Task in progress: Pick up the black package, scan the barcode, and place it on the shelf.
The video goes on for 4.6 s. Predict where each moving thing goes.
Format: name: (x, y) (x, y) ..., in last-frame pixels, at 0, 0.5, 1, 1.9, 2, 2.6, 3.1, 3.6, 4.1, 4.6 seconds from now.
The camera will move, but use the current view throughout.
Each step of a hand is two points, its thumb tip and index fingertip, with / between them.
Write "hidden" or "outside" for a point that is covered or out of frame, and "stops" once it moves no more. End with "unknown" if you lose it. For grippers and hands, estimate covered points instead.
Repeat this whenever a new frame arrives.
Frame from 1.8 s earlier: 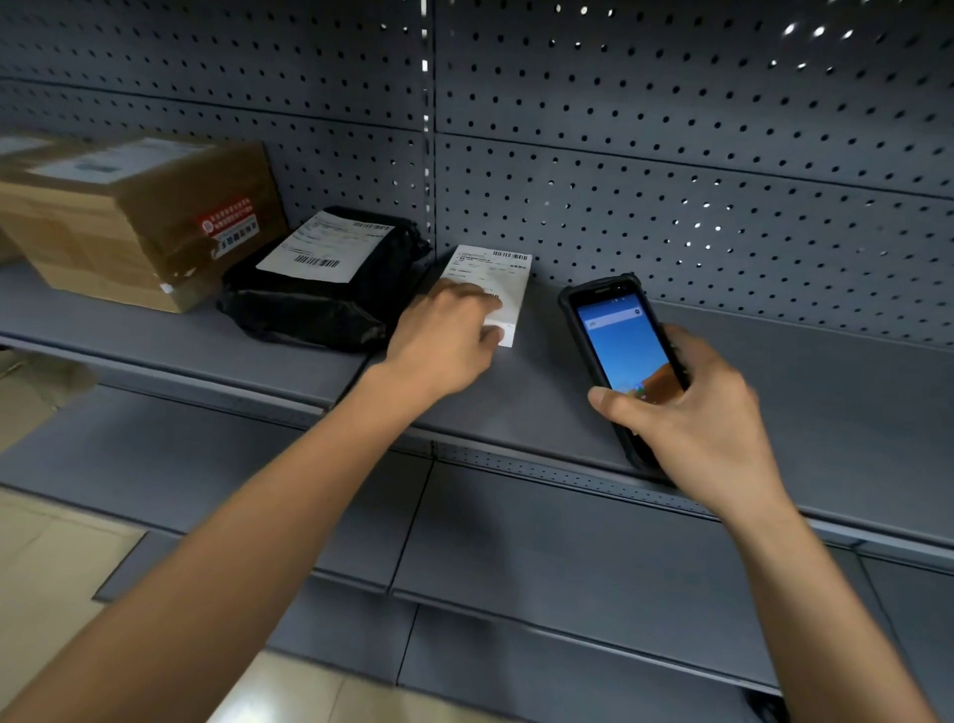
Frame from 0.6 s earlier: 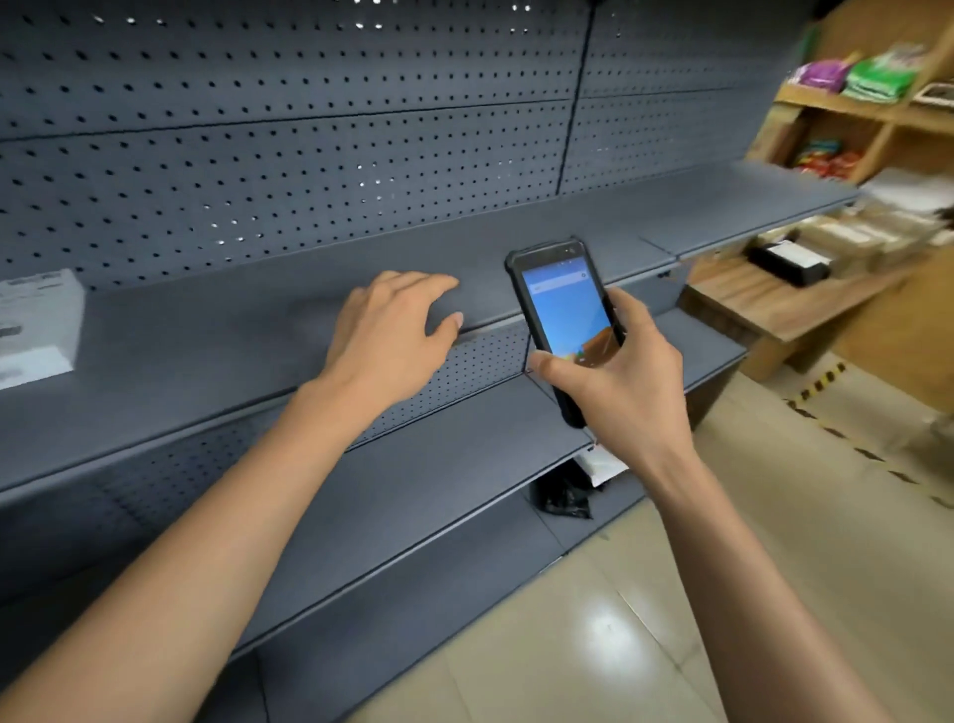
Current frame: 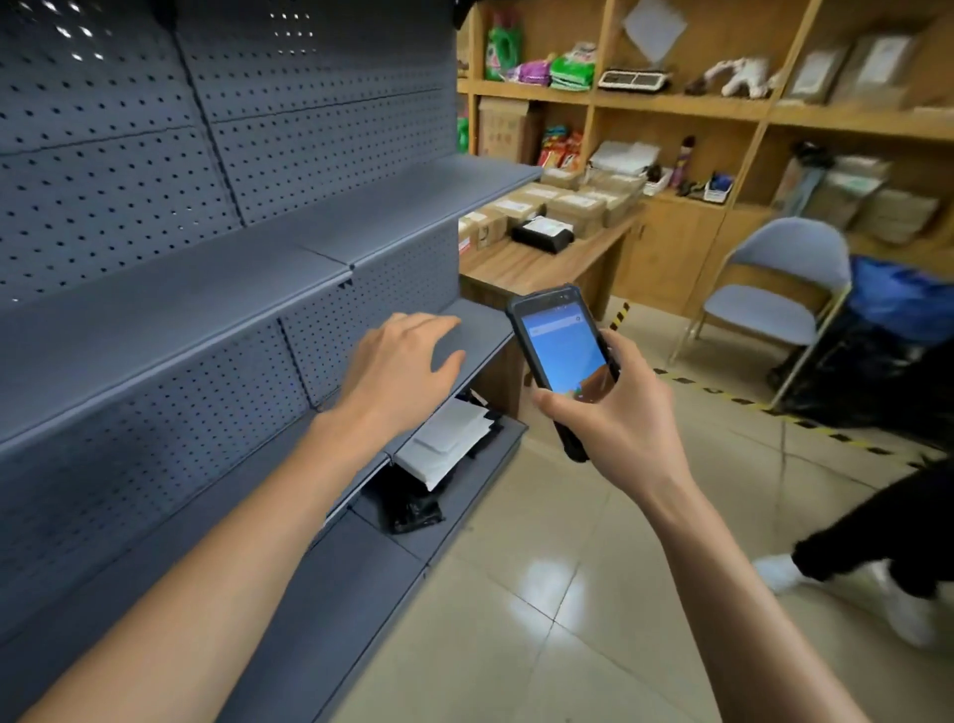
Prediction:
black handheld barcode scanner: (566, 362) (652, 326) (699, 291) (743, 231) (734, 225) (688, 186) (657, 181) (614, 194) (585, 191) (582, 196)
left hand: (459, 346)/(454, 314) (562, 312)/(558, 294) (620, 279)/(619, 265) (682, 234)/(679, 228) (678, 228)/(674, 223) (646, 195)/(642, 191) (617, 189)/(611, 188) (573, 211)/(561, 209) (548, 235)/(546, 241) (551, 239)/(546, 244)
right hand: (536, 391)/(584, 329) (627, 345)/(661, 308) (674, 300)/(711, 277) (727, 238)/(749, 224) (720, 233)/(741, 219) (676, 195)/(695, 180) (650, 187)/(657, 178) (613, 197)/(613, 193) (584, 197)/(585, 188) (583, 202)/(582, 192)

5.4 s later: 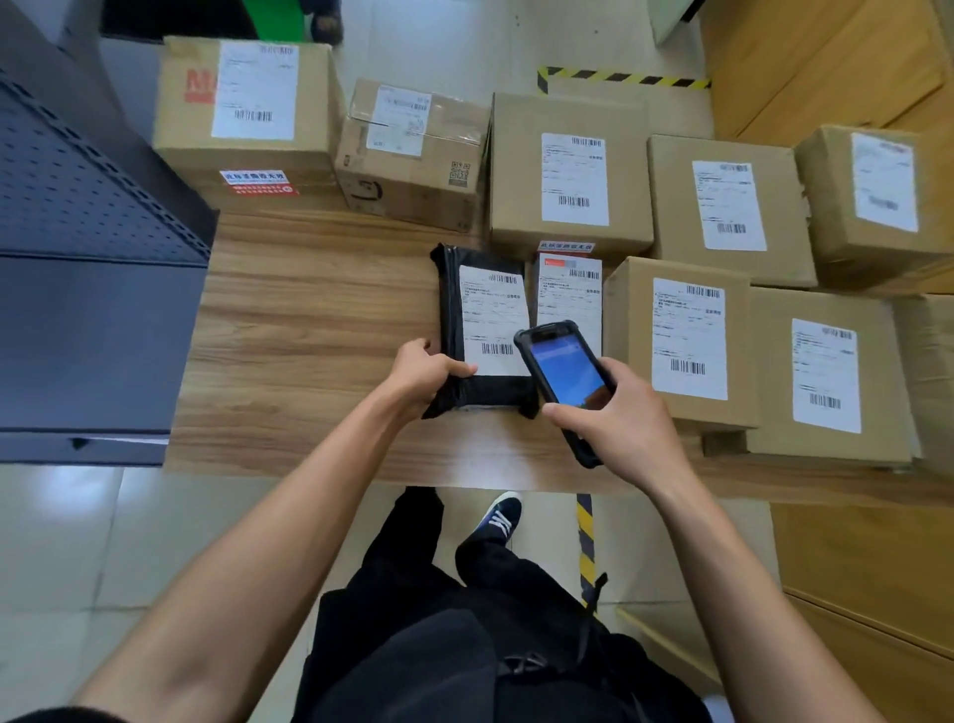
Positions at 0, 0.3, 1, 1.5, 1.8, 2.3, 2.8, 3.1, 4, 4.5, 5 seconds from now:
black handheld barcode scanner: (569, 385) (541, 373) (469, 362) (478, 358) (467, 392) (193, 624) outside hidden hidden hidden hidden
black plastic package with label: (489, 326) (419, 296) (355, 231) (336, 237) (275, 304) outside outside outside hidden hidden hidden
left hand: (476, 372)/(424, 346) (424, 359)/(400, 333) (367, 303)/(330, 266) (354, 306)/(326, 278) (297, 377)/(251, 344) (47, 722)/outside outside outside unknown
right hand: (545, 405)/(575, 372) (519, 399)/(549, 366) (456, 398)/(486, 355) (463, 395)/(490, 356) (452, 434)/(477, 384) (197, 706)/(184, 585) outside outside unknown

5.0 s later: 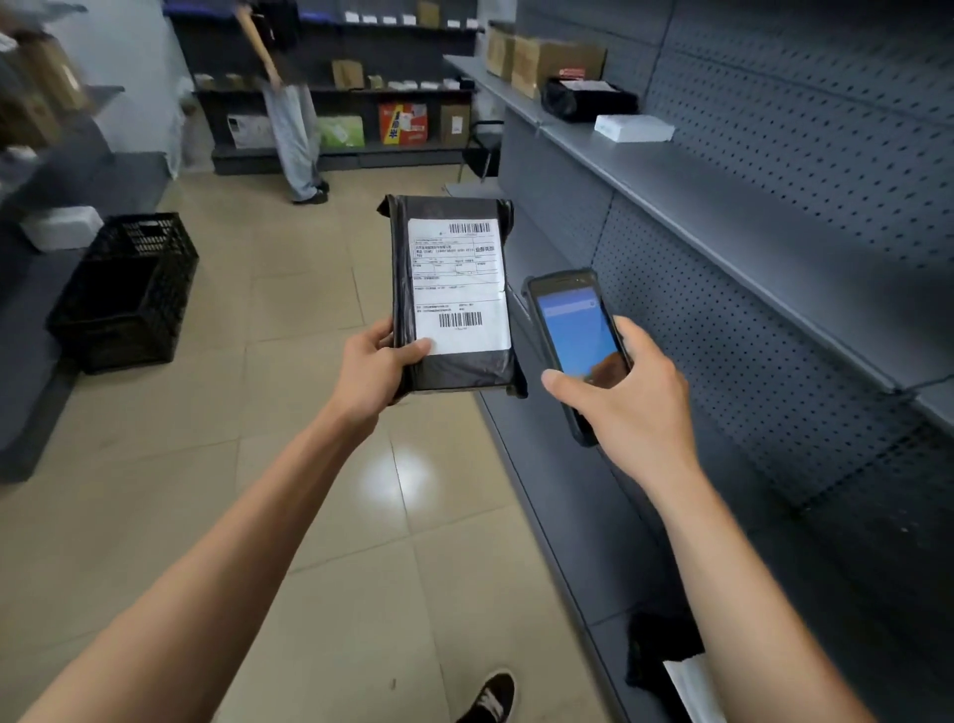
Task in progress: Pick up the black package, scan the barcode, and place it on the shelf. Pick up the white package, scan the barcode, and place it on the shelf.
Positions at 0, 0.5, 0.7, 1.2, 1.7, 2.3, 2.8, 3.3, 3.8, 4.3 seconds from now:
black handheld barcode scanner: (583, 346) (665, 215) (703, 189) (716, 141) (700, 136) (699, 141) (705, 150) (826, 251) outside hidden
black plastic package with label: (453, 292) (549, 177) (604, 147) (656, 117) (674, 128) (674, 142) (671, 134) (671, 134) hidden hidden
left hand: (428, 346)/(430, 321) (518, 210)/(523, 210) (568, 175)/(581, 167) (625, 123)/(635, 120) (650, 120)/(655, 118) (653, 132)/(661, 124) (676, 106)/(684, 101) (827, 197)/(859, 183) outside outside
right hand: (549, 377)/(583, 358) (633, 235)/(663, 222) (671, 211)/(701, 198) (686, 156)/(713, 138) (674, 147)/(699, 143) (675, 149)/(700, 144) (680, 158)/(711, 151) (783, 247)/(842, 263) outside unknown

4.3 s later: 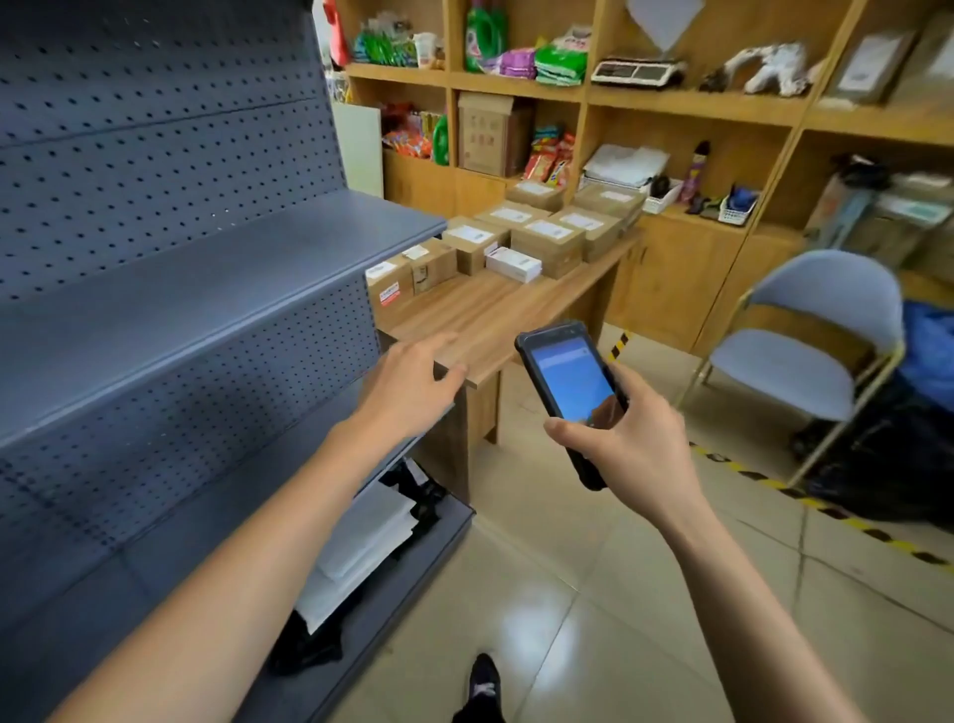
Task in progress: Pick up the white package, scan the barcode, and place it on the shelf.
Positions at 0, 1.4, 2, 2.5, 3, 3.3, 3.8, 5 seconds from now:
black handheld barcode scanner: (575, 394) (685, 232) (610, 218) (576, 222) (567, 228) (564, 225) (564, 226) (559, 233)
white box with orange mark and hang tab: (513, 264) (513, 264) (513, 264) (513, 264) (513, 263) (510, 266) (511, 268) (481, 261)
left hand: (465, 362)/(457, 331) (617, 234)/(608, 228) (553, 231)/(541, 231) (529, 249)/(520, 256) (527, 264)/(525, 267) (525, 267)/(520, 269) (529, 265)/(507, 278) (518, 263)/(496, 265)
right hand: (544, 418)/(585, 369) (671, 243)/(686, 230) (604, 229)/(611, 215) (573, 229)/(577, 223) (568, 233)/(568, 228) (564, 230)/(564, 226) (565, 229)/(565, 228) (567, 237)/(558, 234)

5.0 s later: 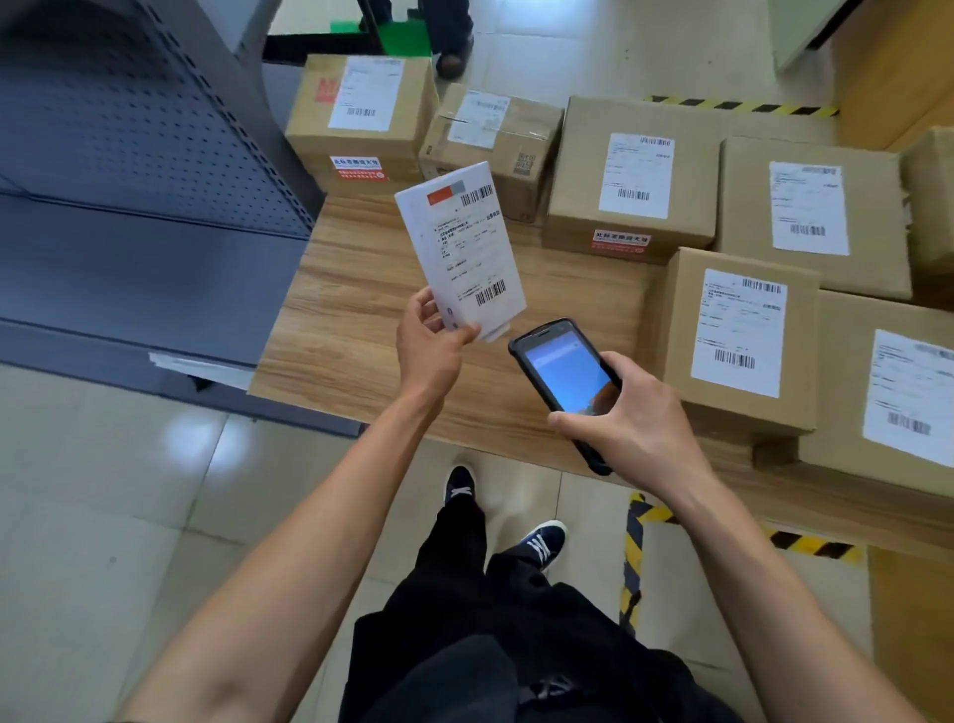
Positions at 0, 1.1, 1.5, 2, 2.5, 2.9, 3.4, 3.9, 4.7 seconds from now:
black handheld barcode scanner: (572, 385) outside outside outside outside outside outside outside outside
white box with orange mark and hang tab: (464, 252) outside outside outside outside outside outside outside outside
left hand: (475, 329)/(440, 292) outside outside outside outside outside outside outside outside
right hand: (549, 416)/(586, 380) outside outside outside outside outside outside outside outside

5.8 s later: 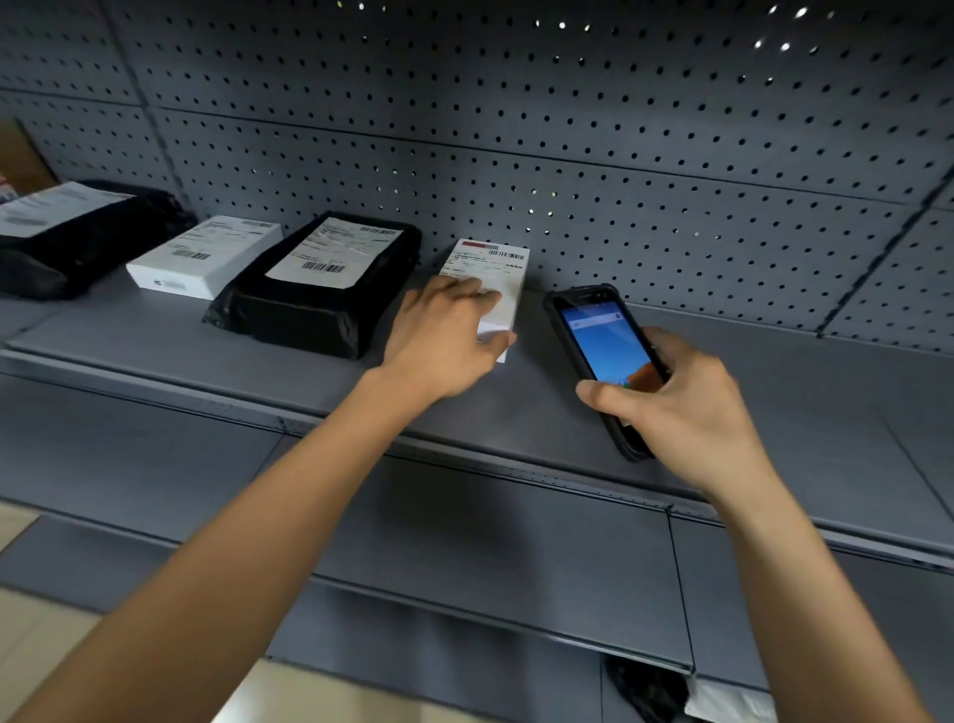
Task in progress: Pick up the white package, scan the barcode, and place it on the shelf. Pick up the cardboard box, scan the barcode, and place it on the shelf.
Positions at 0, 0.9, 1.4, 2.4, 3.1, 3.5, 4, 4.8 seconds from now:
black handheld barcode scanner: (611, 361) outside outside hidden hidden hidden outside outside
white box with orange mark and hang tab: (484, 288) (499, 310) hidden hidden hidden hidden hidden hidden
left hand: (510, 329)/(493, 285) (793, 403)/(775, 348) outside outside outside outside outside outside
right hand: (583, 382)/(609, 356) (920, 503)/outside outside unknown

